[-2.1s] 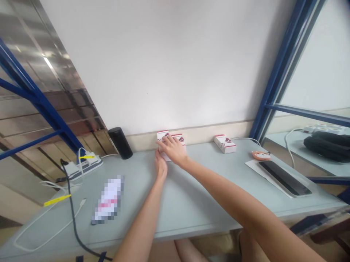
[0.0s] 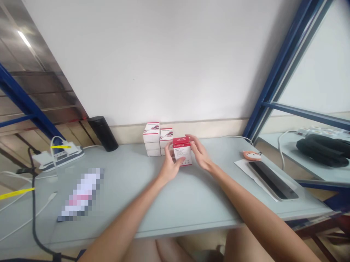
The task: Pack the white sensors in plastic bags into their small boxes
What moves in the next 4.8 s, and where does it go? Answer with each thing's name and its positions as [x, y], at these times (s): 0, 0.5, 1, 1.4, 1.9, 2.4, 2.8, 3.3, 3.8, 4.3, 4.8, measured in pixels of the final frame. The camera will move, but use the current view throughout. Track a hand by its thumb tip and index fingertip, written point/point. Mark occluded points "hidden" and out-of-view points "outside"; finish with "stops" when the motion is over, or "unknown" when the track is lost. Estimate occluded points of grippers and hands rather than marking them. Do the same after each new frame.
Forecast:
small red and white box: [182, 151] [188, 153] [190, 157] [182, 153] [176, 151] [178, 151] [177, 150] [178, 150] [180, 149] [180, 148] [187, 154]
left hand: [184, 156]/[172, 142] [185, 161]/[178, 143] [188, 166]/[192, 153] [184, 160]/[178, 145] [178, 154]/[178, 146] [178, 153]/[177, 144] [178, 153]/[177, 145] [178, 153]/[177, 145] [178, 153]/[177, 145] [177, 156]/[182, 145] [178, 159]/[189, 149]
right hand: [191, 142]/[185, 137] [197, 135]/[195, 146] [191, 138]/[190, 139] [185, 147]/[182, 143] [185, 148]/[184, 147] [201, 145]/[200, 145] [194, 141]/[191, 140] [189, 148]/[185, 148] [206, 147]/[204, 147] [189, 143]/[187, 147] [188, 149]/[187, 147]

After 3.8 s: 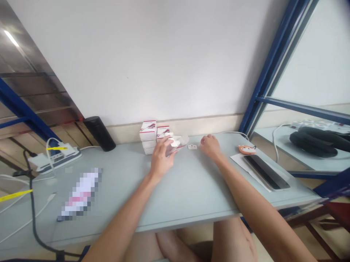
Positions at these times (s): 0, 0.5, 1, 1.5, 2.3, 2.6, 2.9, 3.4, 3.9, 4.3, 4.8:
small red and white box: [175, 146] [175, 144] [182, 150] [181, 149] [155, 159] stops
white motion sensor: hidden hidden hidden [195, 139] [181, 139] [177, 140] [178, 143] [182, 145] [174, 147] [172, 149] [184, 156]
clear plastic bag: hidden hidden hidden [196, 139] [182, 140] [179, 140] [182, 140] [191, 133] [206, 139] [204, 135] [201, 137]
left hand: [175, 150]/[173, 142] [174, 153]/[178, 142] [175, 156]/[185, 146] [171, 156]/[183, 143] [180, 147]/[175, 141] [173, 143]/[176, 142] [170, 141]/[177, 140] [173, 143]/[181, 141] [170, 143]/[180, 142] [167, 147]/[176, 143] [179, 152]/[187, 148]
right hand: [203, 143]/[200, 144] [185, 140]/[183, 144] [185, 145]/[183, 144] [200, 132]/[199, 133] [193, 131]/[192, 132] [186, 134]/[187, 138] [194, 129]/[192, 133] [198, 129]/[200, 123] [208, 131]/[209, 131] [204, 133]/[203, 130] [199, 127]/[196, 133]

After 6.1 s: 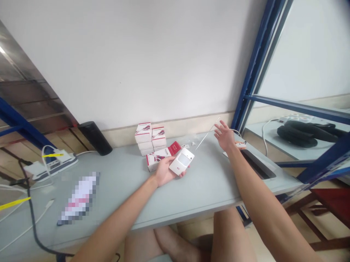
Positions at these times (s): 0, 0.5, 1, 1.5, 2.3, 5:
white motion sensor: [182, 162] [182, 163] [177, 162] [170, 160] [172, 158] [167, 152]
clear plastic bag: [190, 138] [190, 138] [190, 138] [190, 138] [194, 136] [162, 139]
left hand: [177, 157]/[187, 159] [178, 156]/[187, 161] [173, 155]/[182, 158] [164, 155]/[174, 151] [166, 154]/[177, 152] [162, 149]/[170, 145]
right hand: [220, 126]/[221, 121] [216, 124]/[221, 118] [200, 134]/[197, 131] [183, 151]/[178, 147] [200, 134]/[202, 135] [163, 139]/[156, 136]

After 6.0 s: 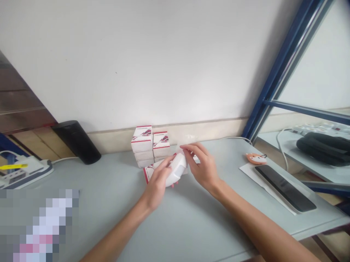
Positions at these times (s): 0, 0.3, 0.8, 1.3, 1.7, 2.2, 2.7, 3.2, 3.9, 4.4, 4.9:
white motion sensor: [176, 169] [177, 168] [168, 163] [172, 164] [169, 161] [169, 152] [170, 152] [169, 155] [158, 152] [157, 151] [161, 152]
clear plastic bag: [183, 153] [184, 149] [172, 146] [178, 144] [170, 144] [170, 144] [170, 149] [169, 154] [163, 153] [161, 152] [165, 153]
left hand: [174, 168]/[178, 157] [174, 169]/[176, 156] [164, 162]/[168, 151] [173, 165]/[171, 152] [163, 155]/[171, 153] [162, 154]/[163, 146] [168, 162]/[164, 148] [174, 165]/[170, 155] [155, 150]/[159, 144] [153, 150]/[156, 146] [157, 155]/[158, 145]
right hand: [187, 152]/[180, 149] [188, 153]/[180, 150] [183, 155]/[178, 149] [183, 154]/[180, 155] [181, 152]/[181, 149] [177, 156]/[177, 151] [174, 163]/[176, 161] [172, 168]/[175, 166] [183, 152]/[181, 148] [176, 157]/[178, 157] [181, 159]/[179, 154]

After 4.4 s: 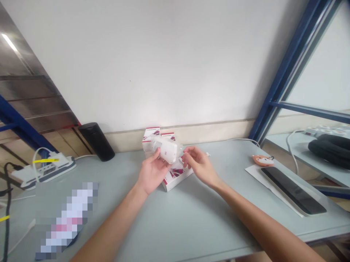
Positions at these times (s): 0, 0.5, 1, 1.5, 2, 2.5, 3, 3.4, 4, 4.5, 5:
small red and white box: [176, 175] [176, 175] [176, 175] [176, 175] [176, 175] [176, 175] [176, 175] [176, 175] [176, 175] [179, 165] [183, 172]
white motion sensor: [166, 150] [169, 151] [167, 150] [170, 152] [179, 152] [179, 156] [178, 158] [177, 149] [176, 166] [212, 134] [192, 146]
clear plastic bag: [169, 151] [173, 151] [171, 152] [173, 152] [178, 153] [179, 156] [176, 159] [177, 149] [176, 166] [212, 134] [192, 146]
left hand: [162, 148]/[165, 145] [166, 153]/[166, 144] [164, 152]/[166, 146] [171, 153]/[172, 143] [170, 158]/[169, 145] [178, 162]/[176, 153] [166, 152]/[177, 148] [171, 149]/[170, 166] [170, 152]/[176, 157] [178, 160]/[180, 151] [172, 158]/[182, 160]
right hand: [183, 155]/[184, 156] [187, 157]/[185, 153] [183, 160]/[182, 153] [186, 153]/[186, 149] [194, 146]/[194, 150] [191, 147]/[194, 155] [191, 147]/[192, 156] [193, 147]/[192, 155] [173, 186]/[172, 152] [204, 139]/[216, 125] [195, 152]/[193, 140]

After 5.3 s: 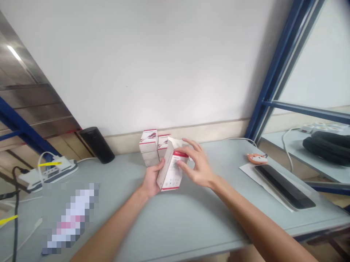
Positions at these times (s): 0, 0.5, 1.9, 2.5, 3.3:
white mounting plate: [193, 158] [193, 158] [174, 162] stops
left hand: [165, 158]/[173, 158] [175, 164]/[166, 147] [175, 169]/[168, 159] [179, 170]/[175, 166] [178, 171]/[172, 164]
right hand: [178, 162]/[176, 150] [186, 154]/[186, 143] [201, 154]/[197, 149] [178, 159]/[174, 161] [181, 159]/[184, 149]

